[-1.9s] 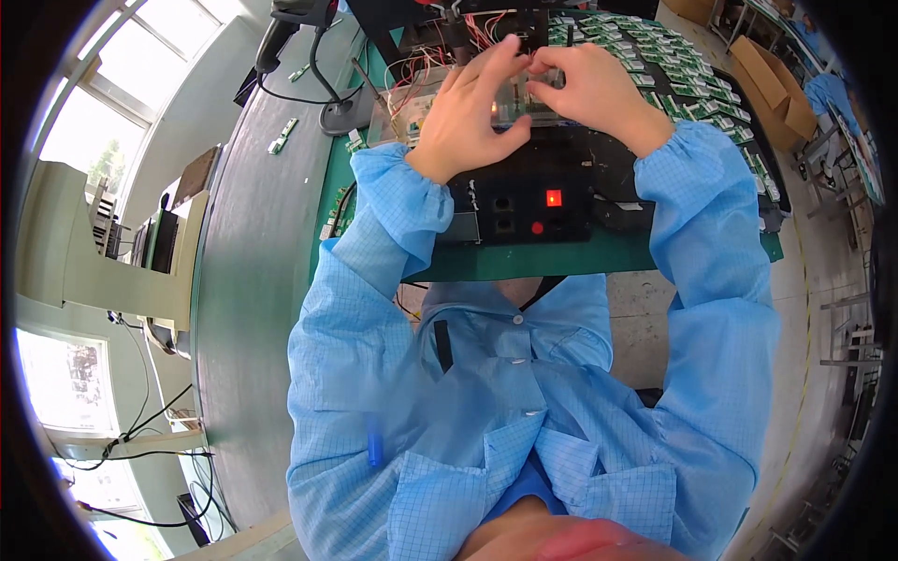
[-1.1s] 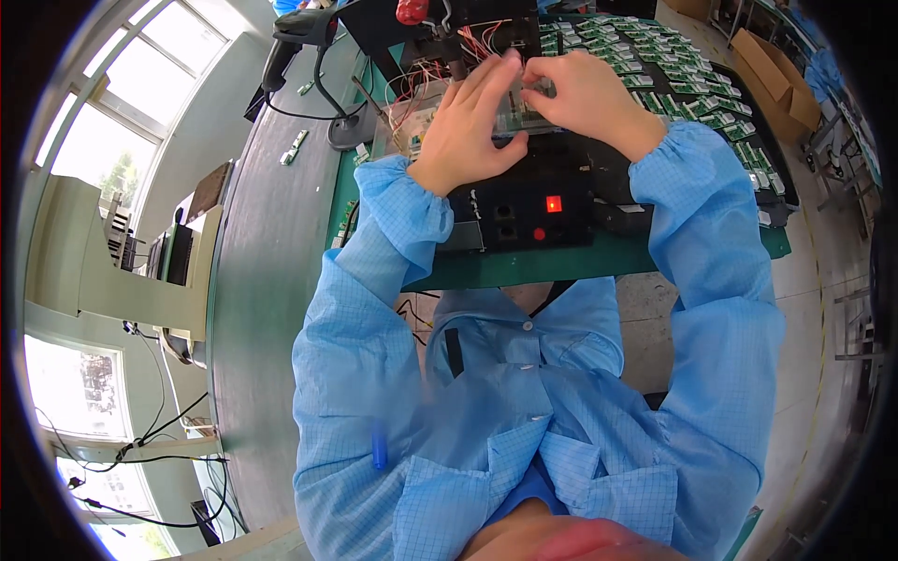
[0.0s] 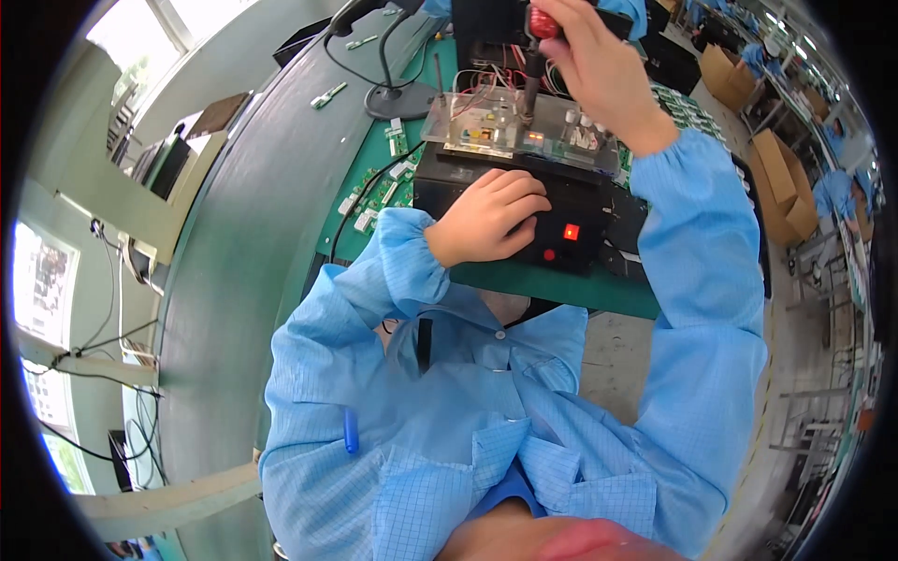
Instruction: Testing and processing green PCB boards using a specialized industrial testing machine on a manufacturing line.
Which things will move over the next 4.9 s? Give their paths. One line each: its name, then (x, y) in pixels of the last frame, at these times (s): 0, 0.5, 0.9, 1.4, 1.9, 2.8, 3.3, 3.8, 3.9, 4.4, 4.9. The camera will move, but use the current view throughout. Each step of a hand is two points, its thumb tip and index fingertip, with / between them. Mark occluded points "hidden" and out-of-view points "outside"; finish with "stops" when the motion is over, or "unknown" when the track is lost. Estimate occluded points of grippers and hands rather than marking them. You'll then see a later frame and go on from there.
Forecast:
green circuit board: (550, 144) (569, 156) (482, 114) (371, 78) (437, 19) (291, 161) stops
green circuit board: (396, 137) (396, 137) (396, 137) (396, 137) (396, 137) (396, 137) (389, 147) (379, 144) (389, 147) (485, 185) hidden
red-handled clamp lever: (543, 21) outside hidden hidden hidden hidden hidden hidden hidden outside outside
clear acrylic press plate with wires: (522, 132) (530, 97) (527, 91) stops
left hand: (531, 222)/(544, 208) (546, 158)/(541, 132) (543, 174)/(546, 162) (382, 73)/(385, 79) (425, 19)/(435, 20) (287, 149)/(291, 124) (376, 148)/(389, 130) (371, 133)/(374, 124) (368, 117)/(370, 110) (483, 164)/(489, 161) (573, 175)/(573, 172)
right hand: (547, 30)/(548, 2) outside (666, 97)/(658, 103) (631, 265)/(623, 269) (629, 266)/(621, 270) (629, 263)/(624, 266) (629, 264)/(624, 267) (634, 262)/(628, 266) (637, 261)/(631, 265) (646, 255)/(640, 259) (646, 244)/(649, 226)

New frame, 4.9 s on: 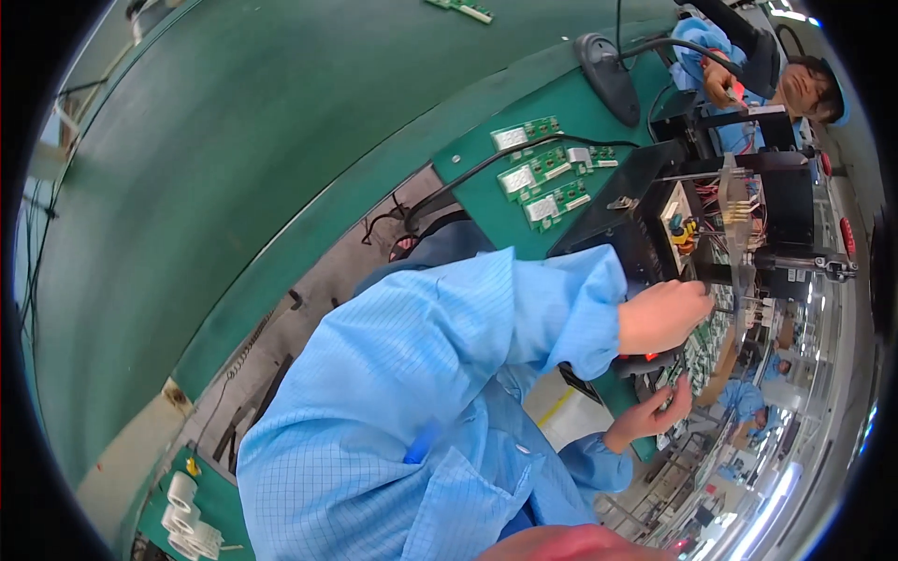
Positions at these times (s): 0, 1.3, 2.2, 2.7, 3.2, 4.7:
clear acrylic press plate with wires: (735, 231) (735, 231) (735, 231) (735, 231) (713, 269) (697, 275)
left hand: (692, 323)/(693, 319) (649, 338)/(681, 314) (631, 369)/(647, 360) (606, 422)/(598, 411) (691, 308)/(693, 298) (720, 268)/(720, 287)
right hand: (670, 388)/(679, 377) (679, 297)/(683, 283) (777, 403)/(797, 374) unknown

